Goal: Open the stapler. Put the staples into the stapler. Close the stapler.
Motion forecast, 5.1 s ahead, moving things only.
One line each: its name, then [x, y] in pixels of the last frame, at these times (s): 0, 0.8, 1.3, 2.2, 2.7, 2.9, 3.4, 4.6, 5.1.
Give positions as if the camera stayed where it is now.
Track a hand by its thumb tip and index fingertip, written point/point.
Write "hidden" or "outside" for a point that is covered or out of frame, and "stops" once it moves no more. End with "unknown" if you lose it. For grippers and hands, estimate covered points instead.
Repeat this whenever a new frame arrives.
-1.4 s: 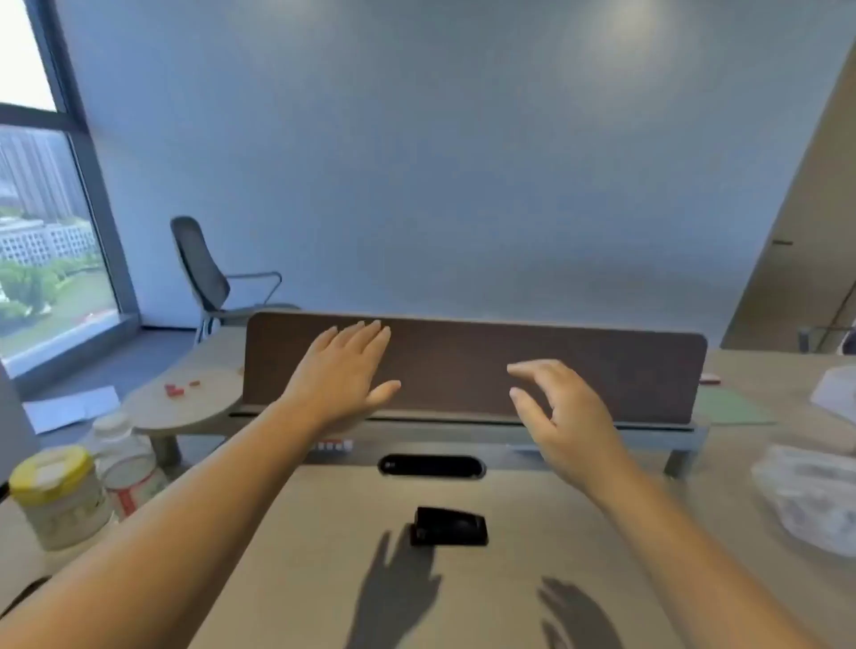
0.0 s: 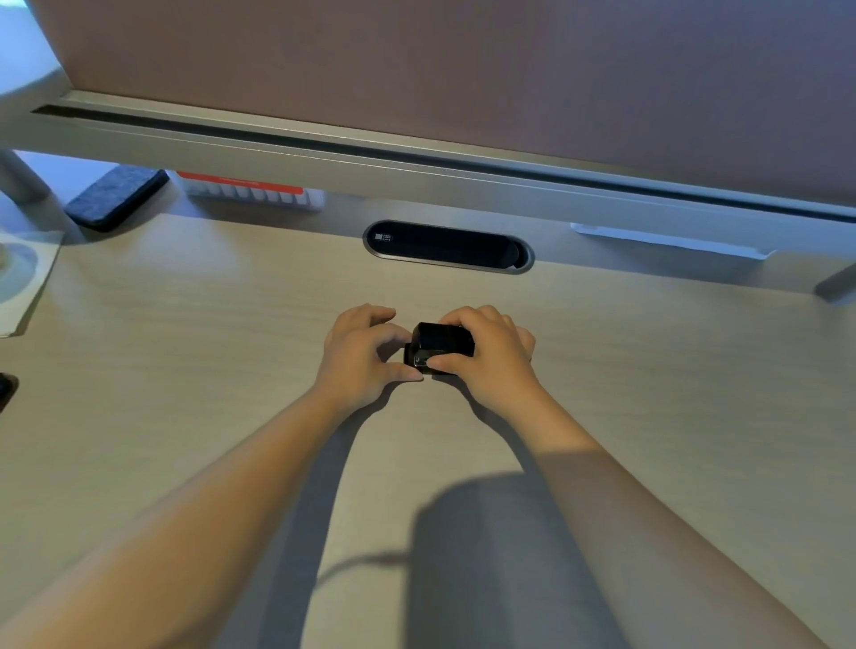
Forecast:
black stapler: [444, 348] [508, 360] [514, 390] [530, 636] outside outside outside outside outside
silver strip of staples: hidden [608, 544] [608, 544] [533, 618] outside outside outside outside outside
left hand: [420, 370]/[415, 338] [415, 366]/[409, 336] [419, 403]/[410, 366] [428, 537]/[428, 493] outside outside outside outside outside
right hand: [426, 347]/[432, 321] [605, 329]/[615, 308] [578, 431]/[617, 403] [535, 613]/[531, 581] outside outside outside outside outside

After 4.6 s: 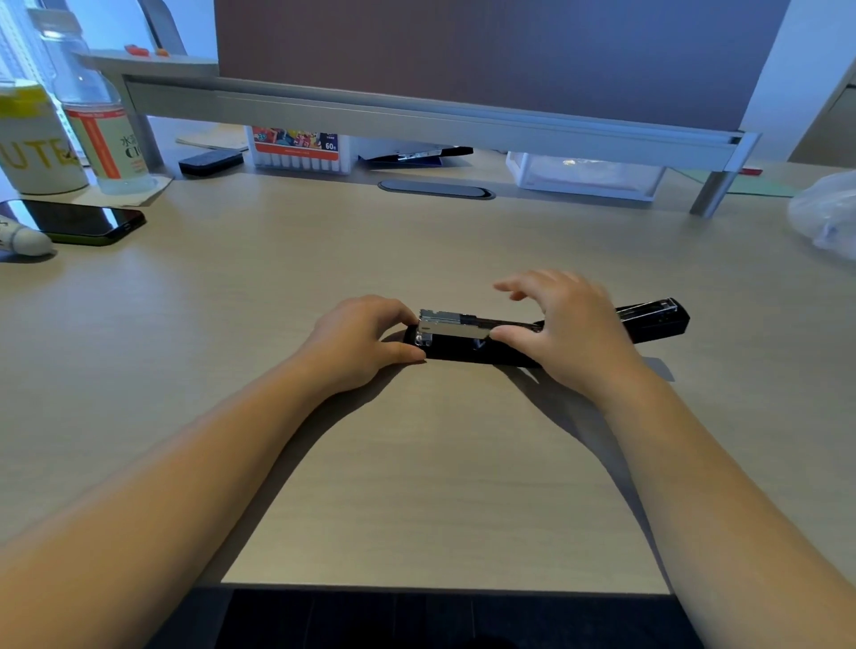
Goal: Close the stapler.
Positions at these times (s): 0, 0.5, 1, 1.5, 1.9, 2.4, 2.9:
black stapler: [502, 339] [493, 333] [492, 321] [463, 316] [470, 314] [471, 318] [471, 311]
left hand: [426, 344]/[420, 317] [405, 342]/[399, 314] [417, 336]/[412, 309] [423, 336]/[416, 299] [438, 278]/[420, 295] [435, 289]/[418, 291] [431, 326]/[414, 307]
right hand: [486, 320]/[490, 276] [543, 304]/[627, 245] [506, 272]/[518, 236] [460, 321]/[472, 267] [481, 328]/[506, 279] [488, 337]/[504, 290] [495, 334]/[514, 296]

